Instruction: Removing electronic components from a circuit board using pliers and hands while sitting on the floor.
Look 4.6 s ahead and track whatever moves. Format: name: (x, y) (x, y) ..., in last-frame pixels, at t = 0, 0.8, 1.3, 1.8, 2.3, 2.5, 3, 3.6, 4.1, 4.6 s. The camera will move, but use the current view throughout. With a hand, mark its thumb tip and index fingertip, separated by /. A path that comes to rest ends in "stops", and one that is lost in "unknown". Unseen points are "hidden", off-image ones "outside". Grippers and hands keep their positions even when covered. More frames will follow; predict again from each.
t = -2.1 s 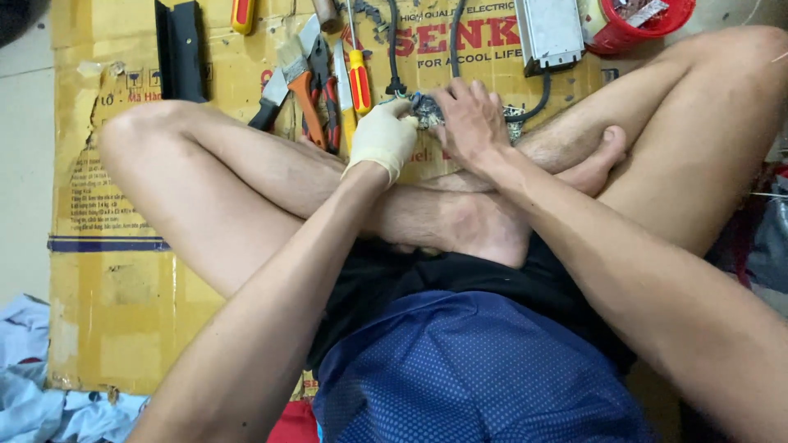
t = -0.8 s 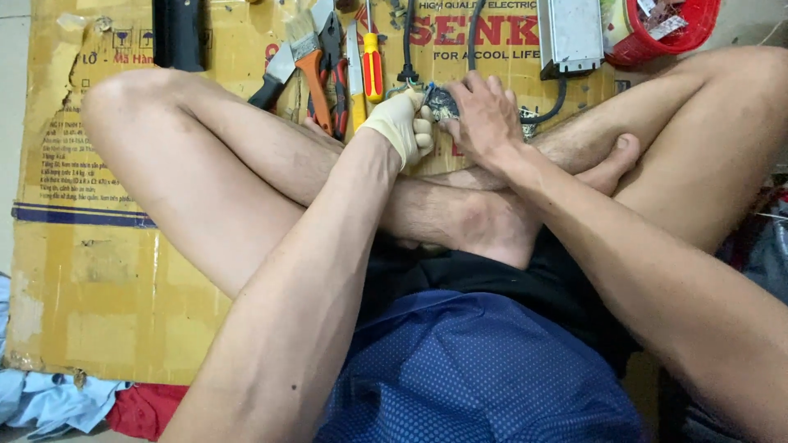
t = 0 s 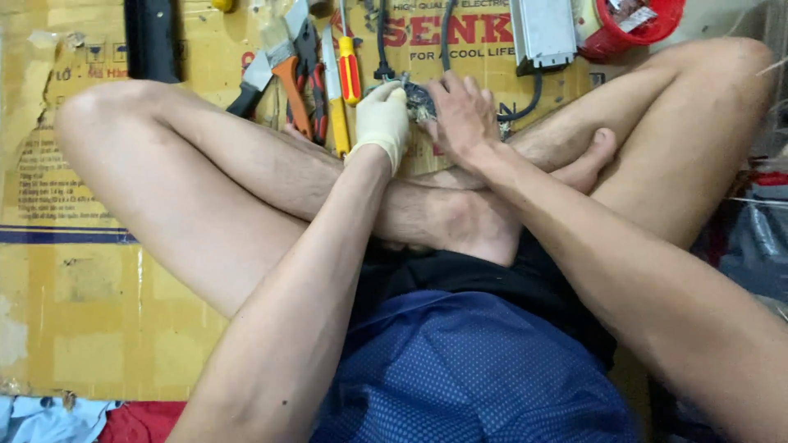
circuit board: (453, 108) (436, 81) (471, 84) (479, 94) (475, 95) (476, 94) (472, 96) (456, 100) (460, 71) (454, 48)
red and black pliers: (309, 84) (309, 84) (309, 84) (297, 46) (301, 52) (296, 49) (365, 62) (398, 66) (410, 66) (416, 73)
orange-handled paintbrush: (286, 71) (286, 71) (286, 71) (268, 54) (235, 75) (231, 74) (256, 44) (261, 60) stops
yellow and red screwdriver: (348, 64) (346, 58) (330, 47) (353, 62) stops
black cable with end plate: (382, 37) (416, 7) outside outside outside outside outside outside outside (420, 2)
left hand: (397, 93)/(403, 84) (377, 87)/(367, 91) (347, 52)/(343, 46) (325, 85)/(309, 88) (304, 102)/(283, 77) (300, 88)/(270, 81) (353, 67)/(328, 51) (376, 90)/(365, 97) (399, 96)/(386, 112) (425, 82)/(423, 107)
right hand: (433, 122)/(429, 86) (415, 41)/(411, 43) (455, 22)/(443, 40) (430, 32)/(430, 53) (454, 66)/(446, 61) (453, 63)/(443, 73) (451, 64)/(443, 69) (444, 57)/(485, 32) (453, 55)/(473, 24) (456, 52)/(466, 11)

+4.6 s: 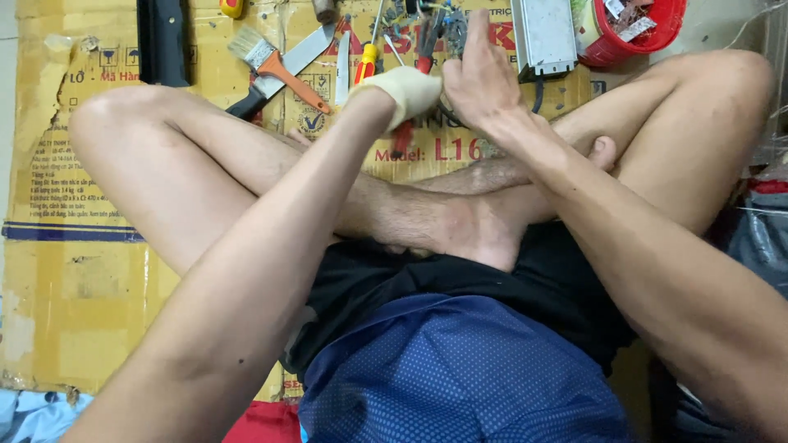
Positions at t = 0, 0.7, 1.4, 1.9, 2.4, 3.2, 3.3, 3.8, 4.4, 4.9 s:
circuit board: (458, 55) (472, 107) (473, 99) (499, 105) (496, 103) (508, 127) (509, 126) (510, 122) (492, 85) (448, 118)
red and black pliers: (421, 71) (424, 80) (426, 70) (371, 53) (383, 73) (404, 100) (405, 99) (416, 102) (404, 78) (376, 111)
black cable with end plate: (425, 10) (422, 19) (421, 16) (418, 23) (418, 23) (418, 23) (418, 23) (418, 23) (418, 23) (398, 53)
left hand: (429, 87)/(427, 112) (422, 96)/(404, 107) (438, 85)/(425, 106) (364, 64)/(349, 57) (382, 96)/(376, 78) (388, 112)/(394, 87) (397, 117)/(406, 73) (406, 117)/(402, 105) (426, 55)/(433, 85) (382, 141)/(387, 141)
right hand: (460, 59)/(470, 19) (457, 81)/(459, 52) (459, 71)/(462, 43) (472, 72)/(448, 81) (465, 63)/(444, 78) (463, 107)/(448, 120) (466, 106)/(452, 119) (471, 96)/(450, 108) (476, 38)/(460, 42) (394, 27)/(404, 53)

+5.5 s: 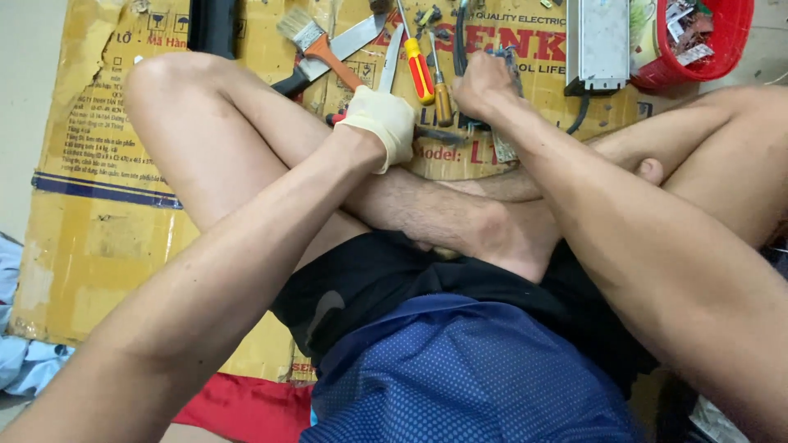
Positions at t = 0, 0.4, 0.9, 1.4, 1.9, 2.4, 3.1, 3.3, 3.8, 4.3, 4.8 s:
circuit board: (501, 129) (501, 129) (501, 129) (511, 89) (473, 48) (415, 73) (464, 91) (479, 92) (500, 92) (527, 100) (527, 111)
red and black pliers: (400, 129) (420, 123) (424, 129) stops
black cable with end plate: (461, 37) (481, 8) (389, 10) (282, 11) stops
left hand: (401, 144)/(390, 136) (431, 114)/(437, 93) (353, 3)/outside (407, 76)/(398, 44) (470, 64)/(462, 67) (415, 59)/(416, 75) (466, 103)/(464, 100) (460, 105)/(449, 108) (400, 146)/(395, 126) (414, 144)/(399, 103) (433, 133)/(432, 122)
right hand: (470, 88)/(470, 93) (470, 26)/(463, 54) (485, 49)/(475, 51) (497, 104)/(536, 75) (475, 84)/(499, 40) (477, 134)/(504, 172) (473, 84)/(472, 101) (493, 93)/(492, 84) (490, 109)/(505, 70) (494, 112)/(486, 71) (475, 105)/(495, 78)

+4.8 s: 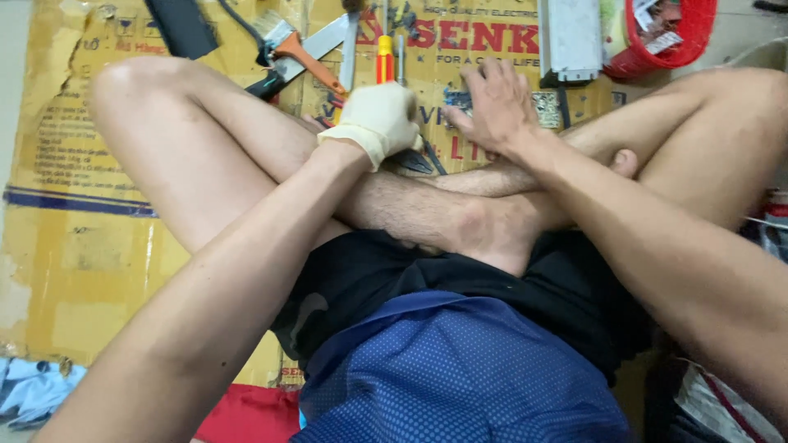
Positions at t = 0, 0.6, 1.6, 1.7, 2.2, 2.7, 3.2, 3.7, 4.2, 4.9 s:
red and black pliers: (392, 153) (381, 148) (394, 112) (395, 107) (381, 88) (387, 88) (392, 93) (409, 105) (420, 120) (460, 135)
left hand: (408, 134)/(407, 124) (395, 122)/(387, 122) (377, 122)/(372, 107) (374, 108)/(370, 95) (377, 108)/(364, 68) (380, 97)/(372, 72) (383, 85)/(374, 81) (407, 125)/(392, 128) (433, 102)/(436, 132) (467, 112)/(477, 117)
right hand: (448, 105)/(466, 77) (449, 95)/(462, 76) (478, 83)/(483, 77) (472, 108)/(481, 89) (466, 129)/(465, 91) (468, 128)/(464, 91) (465, 132)/(466, 94) (464, 129)/(469, 92) (468, 123)/(481, 90) (495, 91)/(484, 83)

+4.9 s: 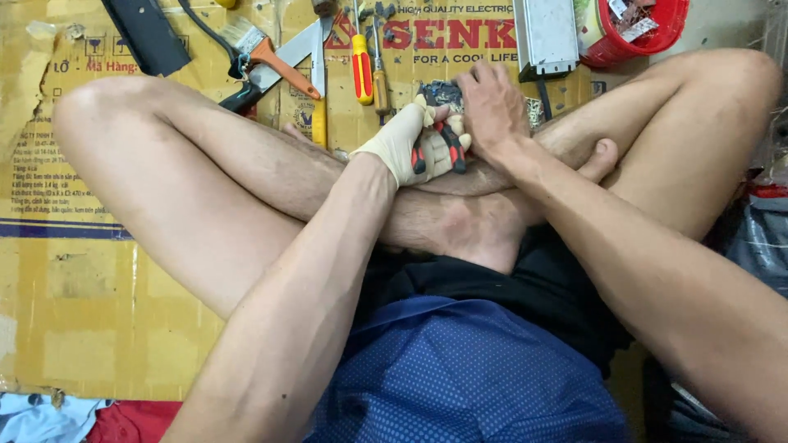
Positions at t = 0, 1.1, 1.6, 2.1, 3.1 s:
circuit board: (474, 102) (476, 109) (476, 109) (476, 109) (482, 80)
red and black pliers: (438, 133) (422, 143) (394, 117) (352, 55) (355, 56)
yellow and red screwdriver: (362, 64) (362, 64) (362, 64) (332, 49) (308, 40)
left hand: (444, 110)/(454, 114) (435, 138)/(433, 167) (404, 111)/(401, 129) (364, 83)/(350, 62) (402, 129)/(388, 126)
right hand: (471, 87)/(460, 79) (472, 91)/(458, 97) (516, 58)/(516, 50) unknown

